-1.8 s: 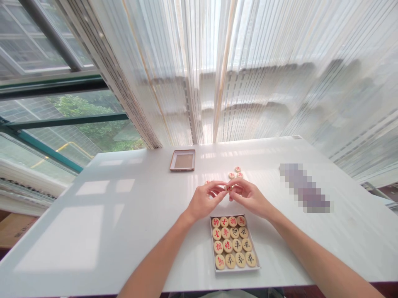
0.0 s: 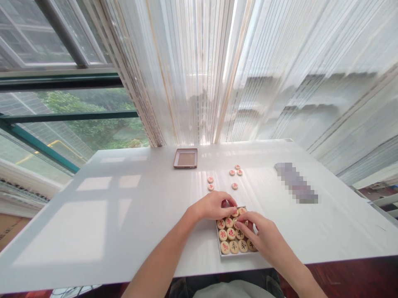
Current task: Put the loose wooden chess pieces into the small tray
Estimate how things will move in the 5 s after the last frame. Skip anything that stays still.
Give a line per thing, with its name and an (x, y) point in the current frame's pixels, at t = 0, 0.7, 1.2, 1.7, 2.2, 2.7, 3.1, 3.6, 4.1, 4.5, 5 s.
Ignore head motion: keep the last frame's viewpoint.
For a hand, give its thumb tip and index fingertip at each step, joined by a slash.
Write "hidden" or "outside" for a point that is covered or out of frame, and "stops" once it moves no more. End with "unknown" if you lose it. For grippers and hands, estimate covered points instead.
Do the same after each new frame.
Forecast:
round wooden chess piece with red soldier character: (210, 180) (210, 180) (210, 179) (210, 178) (209, 178) (220, 178) (228, 185) stops
left hand: (235, 212)/(236, 209) (242, 226)/(238, 208) (223, 185)/(224, 185) (211, 181)/(213, 180) (208, 178)/(210, 177) (220, 182)/(219, 176) (230, 189)/(229, 184) (230, 187)/(228, 182) (229, 187)/(228, 182) (229, 188)/(228, 182) (230, 191)/(230, 184)
right hand: (239, 222)/(238, 225) (253, 214)/(250, 211) (241, 165)/(240, 164) (242, 169)/(239, 167) (239, 175)/(234, 173) (235, 180)/(232, 177) (231, 184)/(232, 187) (232, 185)/(231, 183) (232, 188)/(231, 184) (233, 184)/(231, 182) (231, 185)/(232, 186)

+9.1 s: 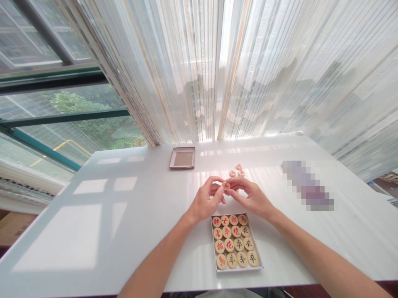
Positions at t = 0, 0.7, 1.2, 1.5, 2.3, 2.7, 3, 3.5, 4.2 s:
left hand: (225, 187)/(225, 183) (230, 195)/(229, 186) (228, 191)/(226, 184) (227, 188)/(223, 188) (230, 192)/(226, 185) (231, 195)/(230, 188) (230, 191)/(227, 186) (224, 187)/(224, 186) (226, 192)/(226, 184)
right hand: (229, 191)/(226, 182) (229, 190)/(229, 188) (231, 189)/(228, 183) (228, 194)/(223, 189) (231, 188)/(227, 183) (231, 187)/(230, 189) (231, 190)/(227, 184) (228, 195)/(225, 188) (232, 186)/(232, 183)

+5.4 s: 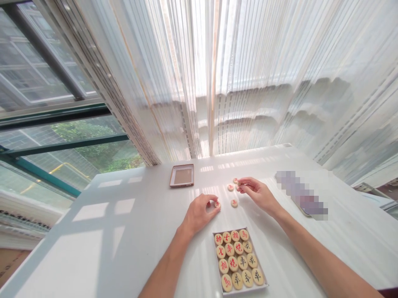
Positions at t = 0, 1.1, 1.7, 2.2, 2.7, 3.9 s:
round wooden chess piece with red soldier character: (238, 187) (222, 202) (224, 200) (227, 200) (244, 195) (253, 244)
left hand: (217, 208)/(218, 201) (222, 202)/(221, 201) (224, 206)/(224, 197) (223, 208)/(226, 199) (217, 201)/(219, 198) (218, 204)/(220, 202)
right hand: (242, 184)/(238, 183) (227, 205)/(222, 199) (229, 204)/(225, 198) (229, 202)/(228, 198) (248, 202)/(243, 193) (258, 252)/(255, 245)

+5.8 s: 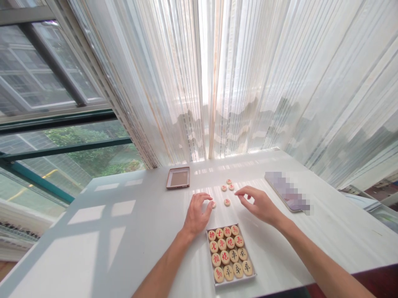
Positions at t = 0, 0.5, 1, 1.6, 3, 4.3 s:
round wooden chess piece with red character: (229, 182) (229, 182) (229, 182) (229, 182) (234, 178) (218, 202)
left hand: (210, 202)/(213, 200) (217, 210)/(217, 197) (214, 206)/(215, 201) (219, 205)/(219, 199) (221, 185)/(222, 185) (218, 206)/(216, 200)
right hand: (240, 197)/(235, 196) (234, 186)/(231, 184) (228, 206)/(225, 199) (228, 197)/(227, 196) (236, 181)/(233, 179) (221, 206)/(218, 199)

